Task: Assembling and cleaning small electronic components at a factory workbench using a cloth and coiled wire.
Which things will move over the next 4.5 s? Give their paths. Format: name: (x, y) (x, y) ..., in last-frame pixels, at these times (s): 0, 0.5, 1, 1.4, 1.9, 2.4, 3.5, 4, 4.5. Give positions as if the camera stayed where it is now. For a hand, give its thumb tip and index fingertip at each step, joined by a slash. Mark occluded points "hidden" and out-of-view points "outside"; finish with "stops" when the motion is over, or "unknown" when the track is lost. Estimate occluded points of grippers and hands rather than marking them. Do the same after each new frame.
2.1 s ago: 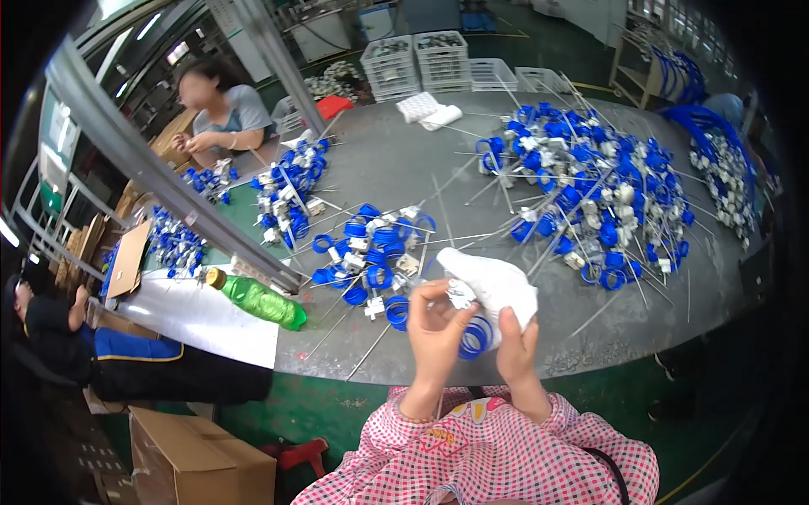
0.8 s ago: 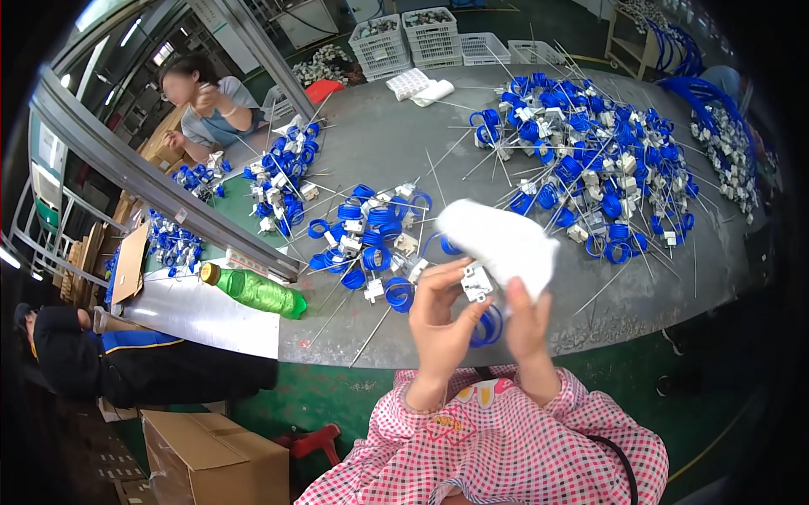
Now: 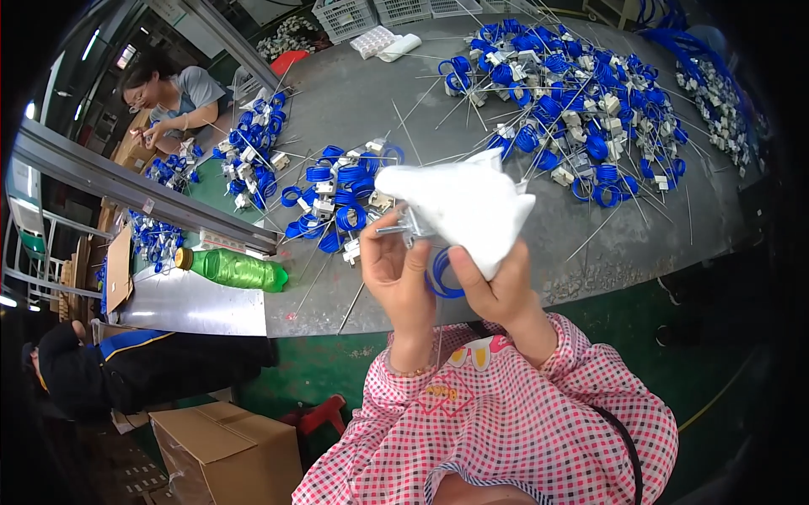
white cloth: (465, 206) (500, 198) (484, 233) (452, 235) (492, 207) (454, 229) (471, 217) (485, 210) (490, 210)
thermostat with blue coiled wire: (418, 223) (425, 228) (374, 214) (427, 219) (414, 243) (419, 271) (426, 239) (425, 240) (462, 268)
left hand: (420, 240)/(393, 218) (427, 244)/(398, 220) (374, 228)/(340, 198) (438, 234)/(402, 207) (424, 261)/(394, 218) (418, 246)/(385, 212) (441, 238)/(408, 201) (435, 252)/(401, 207) (461, 284)/(443, 260)
right hand: (460, 249)/(457, 221) (495, 235)/(488, 209) (516, 212)/(487, 201) (491, 202)/(451, 197) (523, 212)/(500, 188) (468, 281)/(458, 248) (479, 256)/(470, 230) (533, 202)/(499, 180) (552, 208)/(499, 187)

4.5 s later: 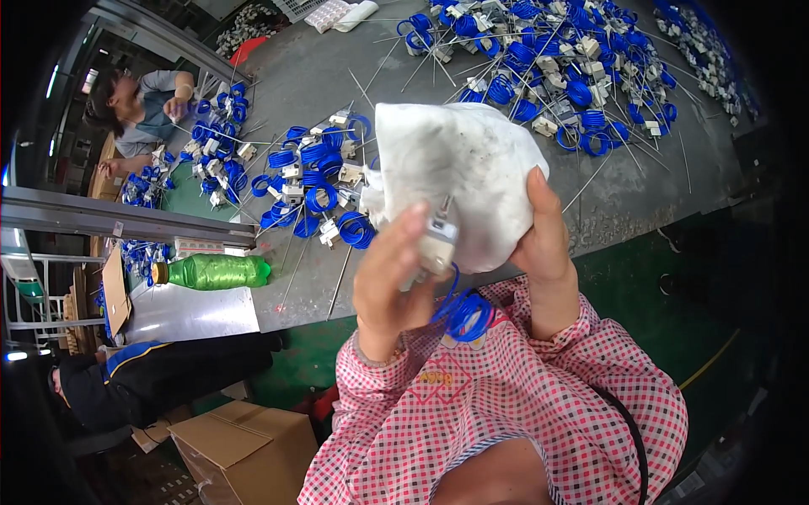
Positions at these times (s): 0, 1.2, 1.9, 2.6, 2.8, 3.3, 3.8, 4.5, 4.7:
white cloth: (463, 174) (456, 193) (442, 202) (447, 202) (452, 205) (458, 205) (449, 199) (450, 198) (454, 194)
thermostat with blue coiled wire: (436, 245) (443, 251) (449, 283) (446, 287) (449, 289) (437, 287) (426, 280) (431, 272) (433, 269)
left hand: (438, 261)/(409, 240) (454, 263)/(426, 267) (439, 294)/(450, 308) (438, 292)/(446, 310) (438, 293)/(446, 311) (438, 293)/(424, 308) (429, 287)/(414, 306) (424, 275)/(418, 286) (423, 273)/(420, 286)
right hand: (535, 165)/(472, 147) (481, 193)/(452, 178) (464, 260)/(435, 214) (472, 245)/(447, 212) (476, 263)/(450, 231) (472, 251)/(445, 212) (470, 197)/(445, 169) (458, 240)/(441, 218) (459, 223)/(439, 196)

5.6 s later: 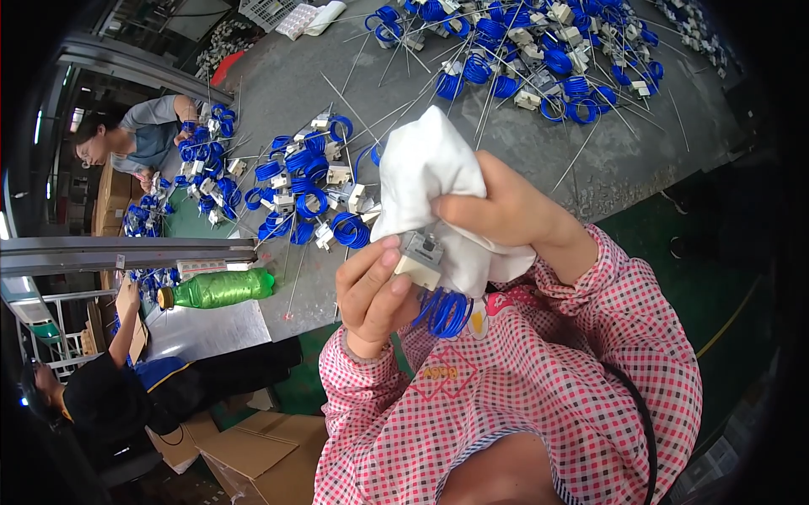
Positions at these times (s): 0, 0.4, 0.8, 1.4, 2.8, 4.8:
white cloth: (432, 186) (426, 181) (424, 185) (428, 184) (622, 157) (746, 209)
thermostat with blue coiled wire: (420, 258) (417, 252) (420, 252) (428, 258) (193, 181) hidden
left hand: (425, 261)/(403, 272) (407, 257)/(407, 266) (409, 259)/(409, 265) (415, 269)/(413, 274) (212, 181)/(198, 163) unknown
right hand: (440, 215)/(412, 189) (434, 228)/(412, 209) (439, 224)/(413, 204) (447, 237)/(413, 202) (668, 148)/(640, 122) (773, 244)/(771, 206)

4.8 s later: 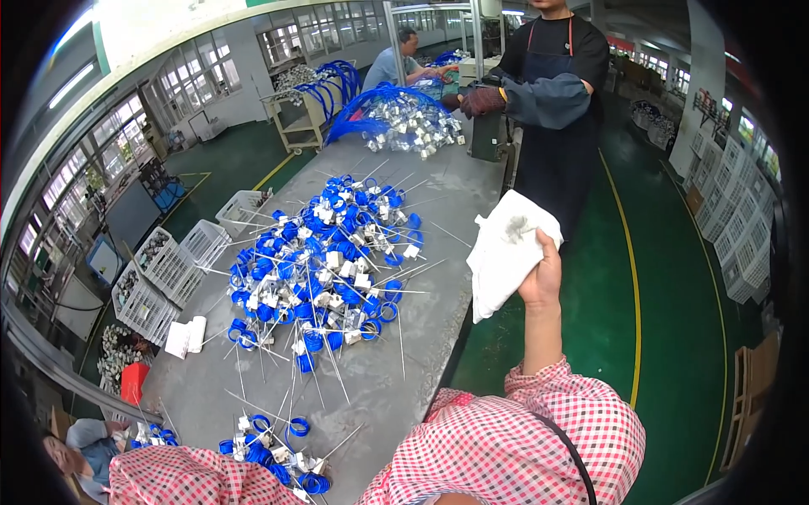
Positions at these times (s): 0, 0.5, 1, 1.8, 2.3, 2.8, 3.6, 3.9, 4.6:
white cloth: (508, 249) (502, 247) (503, 269) (436, 265) (499, 263) (484, 259) (277, 376) (263, 401) (255, 339)
thermostat with blue coiled wire: hidden hidden hidden hidden (240, 333) (197, 311) (286, 399) (290, 433) (206, 480)
right hand: (542, 230)/(522, 215) (522, 236)/(510, 218) (534, 249)/(514, 236) (467, 245)/(449, 235) (523, 251)/(508, 244) (502, 246)/(487, 238) (289, 357)/(266, 366) (287, 416)/(270, 411) (277, 333)/(258, 315)

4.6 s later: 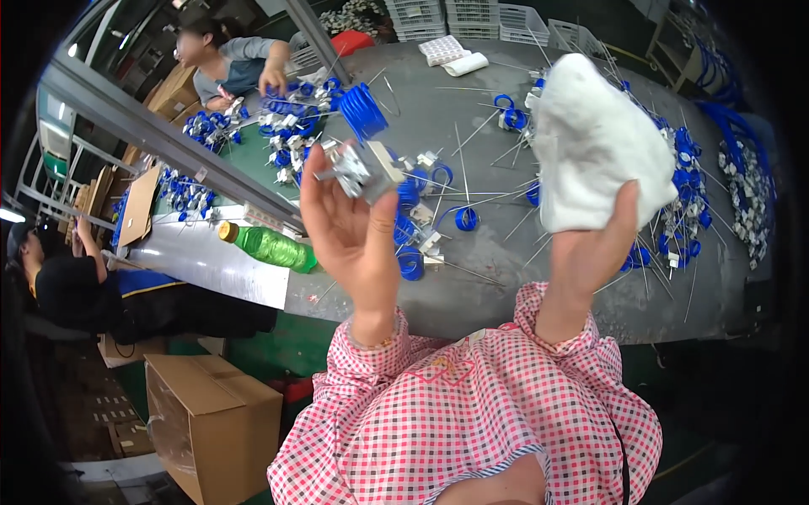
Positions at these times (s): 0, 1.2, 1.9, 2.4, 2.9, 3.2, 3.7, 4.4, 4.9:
white cloth: (594, 149) (545, 202) (503, 215) (544, 246) (532, 204) (474, 244) (551, 197) (525, 239) (506, 244)
thermostat with blue coiled wire: (367, 170) (429, 184) (431, 198) (421, 197) (471, 222) (429, 179) (456, 213) (463, 237) (484, 217)
left hand: (397, 194)/(317, 154) (448, 206)/(402, 159) (452, 224)/(410, 179) (434, 217)/(392, 173) (486, 241)/(445, 190) (439, 212)/(398, 171) (465, 239)/(421, 183) (492, 246)/(442, 188) (503, 235)/(462, 198)
right hand: (628, 181)/(616, 140) (578, 221)/(587, 185) (486, 248)/(497, 225) (579, 216)/(561, 206) (515, 246)/(523, 213) (495, 278)/(508, 235) (564, 214)/(588, 189) (521, 281)/(557, 225) (536, 222)/(509, 207)

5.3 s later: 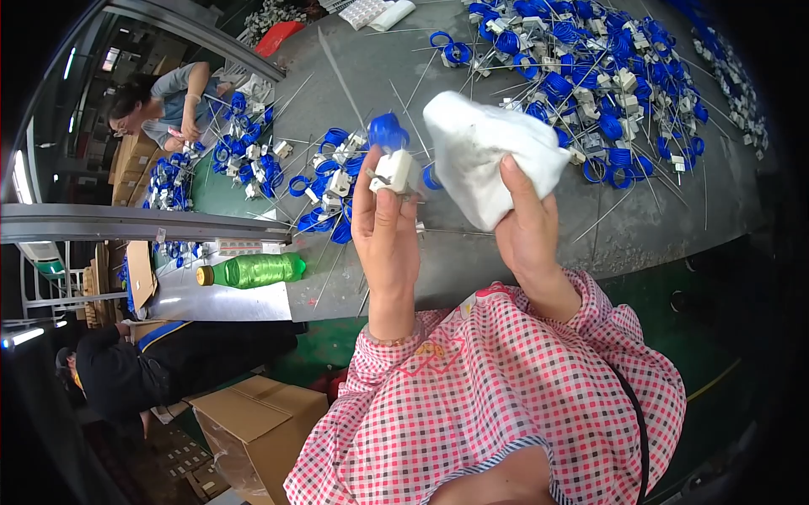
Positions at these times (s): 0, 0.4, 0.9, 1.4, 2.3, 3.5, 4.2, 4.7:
white cloth: (488, 154) (449, 166) (494, 165) (443, 192) (481, 203) (474, 298) (470, 277) (546, 203)
thermostat with blue coiled wire: (396, 173) (409, 189) (392, 169) (383, 197) hidden (441, 335) (426, 317) (300, 231)
left hand: (387, 188)/(378, 154) (430, 203)/(388, 169) (391, 192)/(364, 152) (409, 194)/(367, 163) (415, 208)/(398, 182) (453, 351)/(408, 333) (409, 336)/(411, 314) (318, 243)/(288, 241)
right hand: (509, 161)/(505, 129) (441, 210)/(449, 158) (551, 146)/(537, 121) (431, 237)/(447, 172) (513, 230)/(487, 170) (469, 314)/(465, 291) (477, 298)/(478, 260) (595, 198)/(557, 172)

